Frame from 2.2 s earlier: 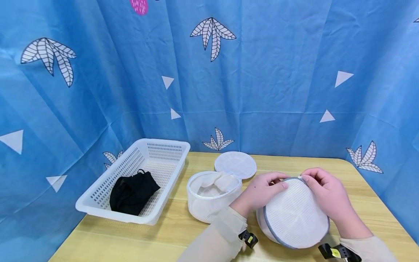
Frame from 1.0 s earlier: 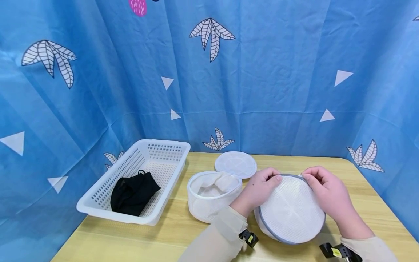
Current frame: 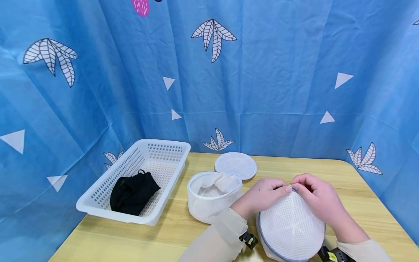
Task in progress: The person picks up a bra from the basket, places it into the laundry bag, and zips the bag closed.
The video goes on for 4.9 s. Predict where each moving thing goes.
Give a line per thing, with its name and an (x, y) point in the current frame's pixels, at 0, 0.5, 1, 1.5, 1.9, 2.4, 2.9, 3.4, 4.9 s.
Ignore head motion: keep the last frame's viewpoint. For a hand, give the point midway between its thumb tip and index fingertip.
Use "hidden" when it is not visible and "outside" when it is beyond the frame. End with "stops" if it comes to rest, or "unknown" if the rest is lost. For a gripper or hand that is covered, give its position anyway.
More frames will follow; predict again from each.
gray-trimmed mesh laundry bag: (291, 225) (289, 221) (288, 215) (291, 221) (290, 223) (289, 225) (289, 222) (289, 213) (292, 226)
left hand: (288, 193) (284, 187) (282, 181) (286, 185) (288, 192) (286, 195) (283, 190) (280, 182) (289, 194)
right hand: (291, 185) (295, 183) (300, 179) (297, 180) (295, 182) (292, 185) (296, 182) (303, 177) (292, 185)

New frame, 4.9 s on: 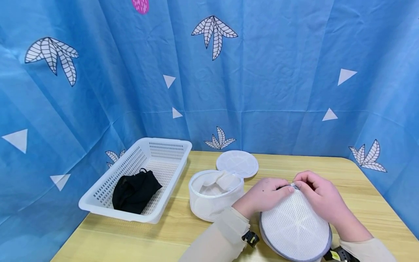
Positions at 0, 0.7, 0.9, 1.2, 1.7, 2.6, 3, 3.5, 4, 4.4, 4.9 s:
gray-trimmed mesh laundry bag: (295, 223) (293, 217) (292, 213) (295, 214) (296, 217) (289, 214) (285, 194) (296, 186) (303, 186) stops
left hand: (291, 191) (284, 185) (283, 181) (285, 182) (290, 184) (280, 179) (265, 165) (267, 161) (279, 170) (282, 174) (283, 177)
right hand: (294, 183) (299, 180) (302, 177) (304, 176) (300, 178) (300, 177) (303, 174) (319, 166) (324, 164) (324, 168) (324, 168)

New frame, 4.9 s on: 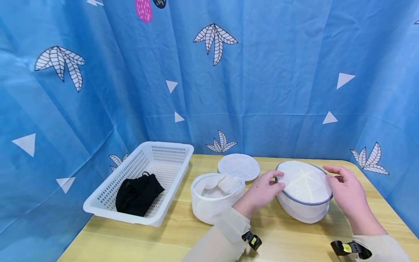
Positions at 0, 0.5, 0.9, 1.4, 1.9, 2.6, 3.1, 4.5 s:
all-white mesh laundry bag: (218, 198) (218, 198) (218, 198) (218, 198) (218, 198) (218, 198) (214, 192) (216, 189)
black bra: (139, 195) (139, 195) (139, 195) (139, 195) (139, 195) (139, 195) (144, 192) (152, 181)
left hand: (284, 179) (284, 186) (282, 189) (256, 179) (204, 161) (152, 166) (149, 178) (150, 166)
right hand: (325, 171) (324, 170) (320, 170) (302, 172) (268, 177) (241, 178) (239, 184) (243, 180)

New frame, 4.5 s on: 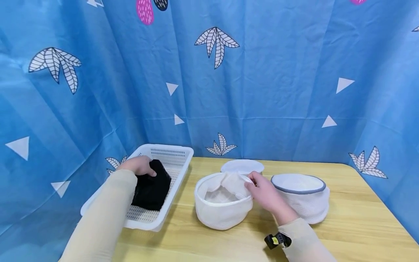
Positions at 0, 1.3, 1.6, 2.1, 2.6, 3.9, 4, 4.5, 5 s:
all-white mesh laundry bag: (224, 201) (233, 211) (235, 214) (256, 227) (263, 229) (241, 206) (241, 204) (242, 207) (240, 209)
black bra: (153, 187) (226, 177) (237, 196) (251, 212) (255, 212) (241, 205) stops
left hand: (149, 170) (213, 157) (232, 179) (249, 197) (239, 200) (218, 175) (216, 172) (223, 172) (224, 166)
right hand: (244, 185) (247, 182) (247, 180) (251, 177) (252, 173) (257, 170) (259, 170) (257, 171) (254, 171)

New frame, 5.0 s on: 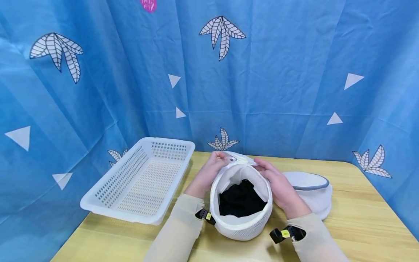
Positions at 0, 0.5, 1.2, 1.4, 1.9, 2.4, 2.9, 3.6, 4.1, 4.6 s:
all-white mesh laundry bag: (241, 203) (241, 205) (241, 206) (241, 206) (240, 206) (241, 203) (241, 204) (241, 206) (240, 209) (243, 215)
left hand: (225, 160) (229, 156) (231, 162) (231, 160) (231, 158) (229, 165) (227, 167) (229, 165) (233, 172) (239, 178)
right hand: (255, 166) (254, 164) (258, 159) (258, 160) (257, 162) (255, 167) (256, 170) (253, 168) (247, 170) (246, 175)

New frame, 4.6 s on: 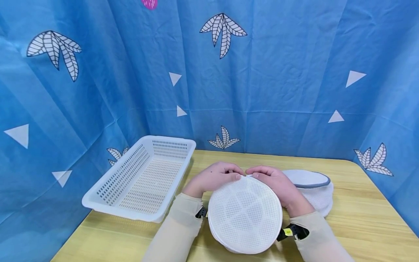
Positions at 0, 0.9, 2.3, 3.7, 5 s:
all-white mesh laundry bag: (245, 214) (245, 202) (247, 212) (252, 201) (250, 213)
left hand: (241, 177) (232, 162) (241, 177) (233, 172) (244, 180)
right hand: (247, 174) (259, 166) (253, 173) (263, 162) (254, 170)

